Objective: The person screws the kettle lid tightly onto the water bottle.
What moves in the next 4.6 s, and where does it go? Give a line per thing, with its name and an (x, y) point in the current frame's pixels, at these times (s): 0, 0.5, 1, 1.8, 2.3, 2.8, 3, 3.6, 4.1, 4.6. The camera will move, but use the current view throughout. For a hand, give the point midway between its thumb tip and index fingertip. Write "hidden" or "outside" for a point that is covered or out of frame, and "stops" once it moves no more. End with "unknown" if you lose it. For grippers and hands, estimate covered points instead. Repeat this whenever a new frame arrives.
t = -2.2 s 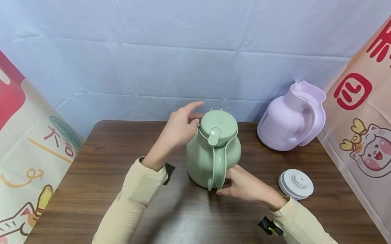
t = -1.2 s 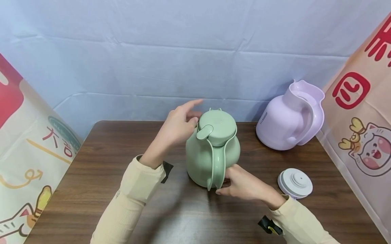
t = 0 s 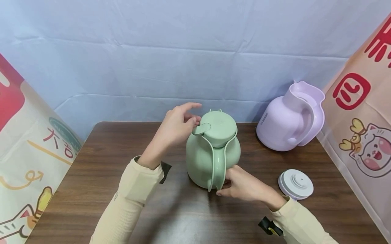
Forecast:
left hand: (202, 112) (204, 110) (199, 110) (195, 123) (199, 124) (203, 119) (205, 117) (208, 113) (205, 117) (204, 119)

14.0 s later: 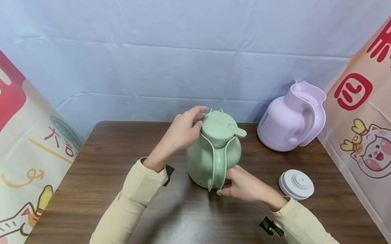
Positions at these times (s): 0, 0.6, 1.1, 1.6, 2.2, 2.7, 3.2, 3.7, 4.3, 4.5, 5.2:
left hand: (209, 115) (209, 114) (209, 114) (206, 118) (208, 119) (212, 122) stops

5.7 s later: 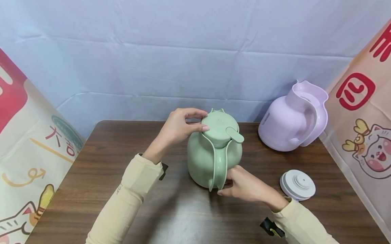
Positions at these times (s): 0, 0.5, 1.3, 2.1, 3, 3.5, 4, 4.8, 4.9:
green kettle lid: (219, 125) (219, 126) (219, 126) (219, 126) (219, 126) (217, 125) (214, 124) (201, 121) (199, 120)
green kettle: (215, 156) (215, 156) (215, 156) (215, 156) (215, 156) (214, 155) (211, 154) (200, 150) (198, 149)
left hand: (213, 122) (210, 123) (194, 148) (196, 160) (197, 162) (197, 163) (195, 162) (185, 160) (183, 160)
right hand: (220, 189) (220, 189) (219, 189) (221, 190) (222, 190) (225, 190) (224, 186) (212, 180) (209, 179)

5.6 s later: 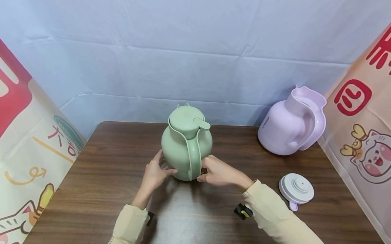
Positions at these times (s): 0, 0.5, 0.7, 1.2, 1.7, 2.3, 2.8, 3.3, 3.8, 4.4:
green kettle lid: (186, 119) (180, 117) (177, 116) (171, 114) (166, 111) (162, 107) (160, 101) (159, 98) (160, 95) (160, 94)
green kettle: (187, 147) (181, 145) (178, 144) (173, 142) (169, 139) (166, 134) (163, 129) (163, 125) (164, 122) (164, 121)
left hand: (174, 159) (170, 157) (168, 156) (163, 153) (160, 150) (158, 144) (155, 139) (155, 134) (154, 131) (155, 129)
right hand: (198, 175) (192, 172) (190, 171) (185, 169) (180, 167) (174, 162) (170, 154) (167, 150) (165, 146) (165, 144)

